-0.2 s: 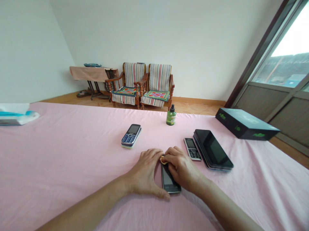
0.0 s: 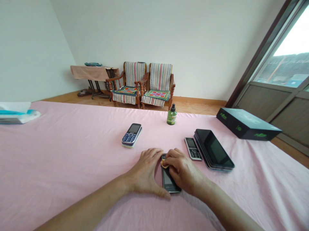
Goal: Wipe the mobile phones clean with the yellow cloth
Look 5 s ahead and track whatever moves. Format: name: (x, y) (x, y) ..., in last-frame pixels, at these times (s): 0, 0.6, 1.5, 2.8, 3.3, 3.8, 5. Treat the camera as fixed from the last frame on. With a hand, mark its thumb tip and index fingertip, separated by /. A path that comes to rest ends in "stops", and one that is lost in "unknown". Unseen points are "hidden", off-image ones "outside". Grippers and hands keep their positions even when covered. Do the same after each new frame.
yellow cloth: (164, 164) (165, 180) (167, 191) (179, 193) (172, 189) (168, 155) (167, 173)
dark touchscreen phone: (170, 176) (168, 171) (169, 168) (170, 174) (169, 170) (172, 175) (170, 175)
right hand: (171, 167)/(162, 171) (174, 182)/(165, 191) (175, 190)/(170, 204) (193, 195)/(181, 204) (185, 189)/(171, 199) (175, 158)/(164, 160) (175, 172)/(167, 178)

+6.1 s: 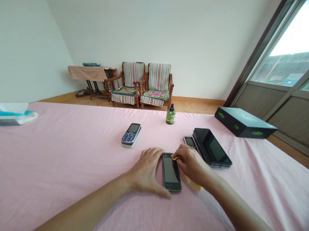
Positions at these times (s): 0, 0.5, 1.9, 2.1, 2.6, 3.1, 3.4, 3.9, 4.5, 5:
yellow cloth: (192, 183) (211, 203) (205, 203) (204, 206) (196, 208) (194, 208) (191, 208) (192, 208) (194, 215) (200, 214)
right hand: (181, 160)/(172, 162) (192, 185)/(177, 194) (192, 184)/(179, 188) (190, 187)/(176, 193) (184, 188)/(172, 196) (181, 188)/(169, 197) (181, 188)/(166, 196) (179, 187)/(168, 200) (181, 192)/(171, 206) (184, 192)/(170, 202)

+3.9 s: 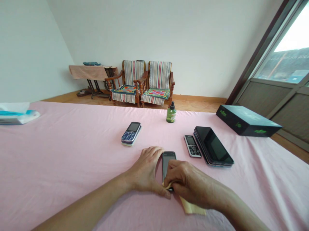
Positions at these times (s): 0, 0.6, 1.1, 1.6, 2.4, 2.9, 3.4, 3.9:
yellow cloth: (192, 207) (194, 215) (200, 214) (208, 212) (209, 211) (193, 213) (186, 202) (165, 152)
right hand: (179, 186)/(168, 199) (181, 192)/(170, 206) (184, 191)/(170, 202) (191, 190)/(179, 200) (195, 190)/(180, 198) (180, 190)/(167, 201) (178, 183)/(171, 193) (170, 153)/(161, 157)

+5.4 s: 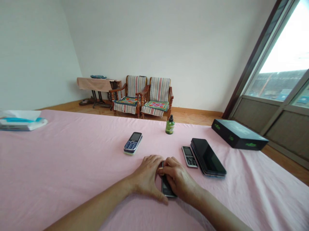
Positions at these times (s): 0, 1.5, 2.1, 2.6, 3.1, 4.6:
yellow cloth: hidden (173, 164) (176, 181) (173, 195) (168, 195) (172, 170)
right hand: (166, 173)/(158, 179) (178, 165)/(170, 166) (184, 182)/(176, 187) (180, 197)/(173, 204) (175, 198)/(168, 207) (180, 176)/(172, 181)

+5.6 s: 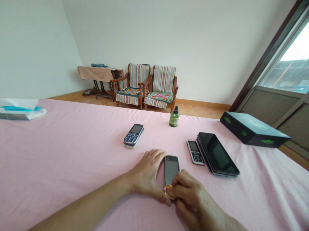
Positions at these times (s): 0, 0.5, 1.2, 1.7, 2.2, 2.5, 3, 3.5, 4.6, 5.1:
yellow cloth: (168, 191) (185, 166) (188, 163) (189, 163) (186, 169) (179, 152) (162, 164) (171, 158) (162, 164) (180, 151)
dark touchscreen phone: (171, 173) (169, 173) (171, 162) (170, 162) (170, 163) (169, 163) (171, 158) (167, 163) (173, 158) (170, 162)
left hand: (170, 205)/(172, 157) (159, 195)/(171, 154) (167, 173)/(171, 168) (164, 172)/(169, 171) (164, 173)/(170, 170) (165, 173)/(170, 171) (167, 170)/(164, 177) (164, 172)/(165, 175) (167, 169)/(162, 178) (166, 172)/(167, 174)
right hand: (180, 198)/(170, 209) (190, 171)/(180, 170) (192, 167)/(182, 159) (192, 166)/(184, 158) (185, 152)/(179, 150) (181, 159)/(172, 153) (166, 173)/(156, 169) (177, 165)/(166, 158) (166, 174)/(155, 167) (184, 158)/(175, 152)

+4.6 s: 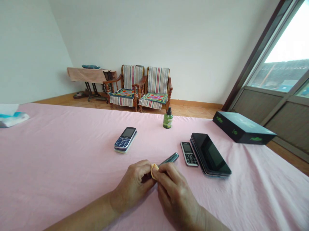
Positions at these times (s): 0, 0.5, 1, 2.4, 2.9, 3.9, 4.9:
yellow cloth: (154, 170) (173, 155) (179, 182) (172, 184) (156, 171) (153, 173) (164, 161)
dark touchscreen phone: (167, 162) (163, 167) (163, 165) (160, 168) (164, 164) (165, 162) (161, 163)
left hand: (159, 175)/(155, 184) (159, 177)/(160, 180) (158, 176)/(160, 176) (159, 176)/(158, 180) (160, 176)/(159, 180) (159, 175)/(161, 176) (160, 172)/(158, 175)
right hand: (159, 180)/(147, 173) (177, 162)/(168, 156) (179, 161)/(171, 159) (172, 167)/(164, 168) (163, 177)/(153, 179) (161, 178)/(149, 178) (170, 167)/(162, 167)

